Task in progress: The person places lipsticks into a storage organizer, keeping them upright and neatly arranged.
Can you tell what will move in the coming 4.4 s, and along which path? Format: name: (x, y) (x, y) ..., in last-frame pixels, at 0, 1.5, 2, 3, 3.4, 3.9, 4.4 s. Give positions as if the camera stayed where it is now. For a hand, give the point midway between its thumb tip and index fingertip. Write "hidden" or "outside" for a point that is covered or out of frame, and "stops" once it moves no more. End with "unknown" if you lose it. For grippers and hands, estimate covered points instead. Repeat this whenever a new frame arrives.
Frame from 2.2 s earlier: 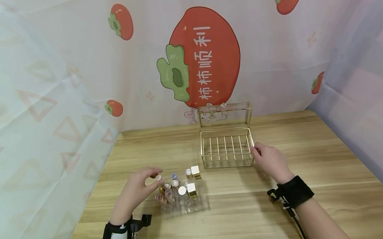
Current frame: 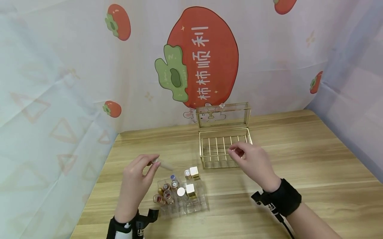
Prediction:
slim cream lipstick tube: (164, 166) (202, 164) (205, 164) (213, 155) (222, 144) (229, 139) (235, 134)
left hand: (156, 161) (188, 167) (191, 167) (183, 167) (169, 166) (160, 169) (165, 174)
right hand: (226, 153) (207, 167) (209, 166) (215, 154) (224, 143) (230, 138) (236, 132)

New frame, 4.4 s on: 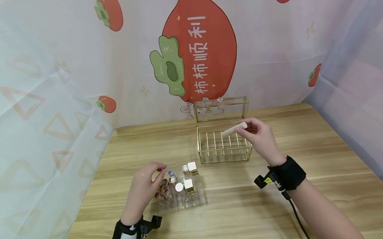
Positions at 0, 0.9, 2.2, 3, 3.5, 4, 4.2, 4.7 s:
slim cream lipstick tube: (234, 129) (247, 129) (244, 135) (242, 139) stops
purple lipstick tube: (172, 175) (172, 173) (172, 174) (173, 173) (171, 172) (169, 169) (169, 166) (177, 158)
left hand: (163, 170) (170, 173) (172, 173) (172, 173) (168, 169) (161, 163) (161, 162) (168, 154)
right hand: (235, 127) (242, 128) (240, 135) (240, 133) (238, 134) (229, 140) (225, 142) (212, 154)

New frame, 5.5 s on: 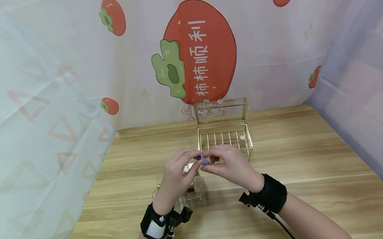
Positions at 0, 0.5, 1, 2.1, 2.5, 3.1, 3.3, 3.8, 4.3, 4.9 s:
purple lipstick tube: (203, 160) (205, 159) (220, 143) (236, 134) (239, 133) (235, 137) (234, 137) stops
left hand: (200, 157) (200, 158) (184, 159) (163, 174) (157, 180) (156, 184) (156, 185) stops
right hand: (199, 165) (202, 163) (216, 148) (231, 136) (232, 137) (235, 142) (232, 142) stops

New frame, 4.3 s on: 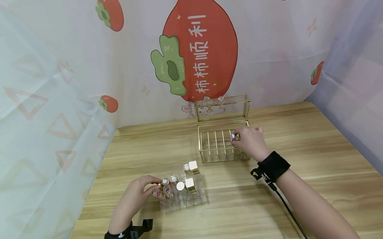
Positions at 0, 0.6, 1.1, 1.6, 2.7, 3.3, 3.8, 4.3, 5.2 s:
slim gold lipstick tube: (161, 187) (161, 186) (161, 186) (160, 186) (156, 176) (174, 161) (202, 159) (210, 156) (243, 133)
left hand: (158, 186) (158, 186) (158, 185) (157, 185) (149, 172) (167, 159) (202, 159) (206, 158) (173, 164)
right hand: (230, 140) (231, 140) (230, 140) (229, 139) (221, 142) (203, 161) (198, 165) (206, 160) (237, 136)

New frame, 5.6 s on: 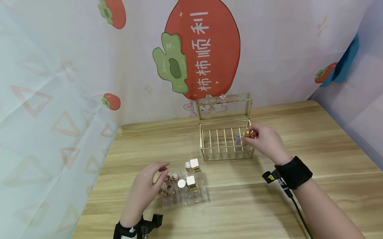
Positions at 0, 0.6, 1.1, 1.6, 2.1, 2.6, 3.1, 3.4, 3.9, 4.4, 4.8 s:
clear-capped pink and gold lipstick: (162, 192) (162, 192) (162, 192) (162, 192) (162, 192) (160, 191) (160, 190) (160, 191) (160, 190) (156, 181) (162, 167)
left hand: (165, 168) (158, 179) (159, 182) (159, 187) (159, 188) (159, 189) (158, 192) (157, 192) (157, 191) (150, 177) (157, 163)
right hand: (243, 137) (242, 139) (243, 140) (243, 140) (243, 141) (242, 142) (242, 141) (242, 141) (235, 138) (230, 141) (219, 146)

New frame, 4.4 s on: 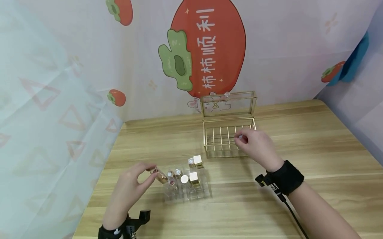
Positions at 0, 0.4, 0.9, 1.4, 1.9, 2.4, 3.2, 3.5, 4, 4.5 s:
clear-capped pink and gold lipstick: (160, 176) (167, 163) (190, 158) (202, 154) (206, 154) (215, 144) (231, 130) (232, 131) (232, 132) (233, 135)
left hand: (154, 172) (161, 159) (185, 154) (204, 155) (205, 153) (189, 152) (171, 162) (169, 170) (170, 181) (171, 185)
right hand: (234, 139) (222, 143) (203, 159) (198, 162) (202, 160) (210, 150) (226, 135) (227, 136) (228, 137) (230, 138)

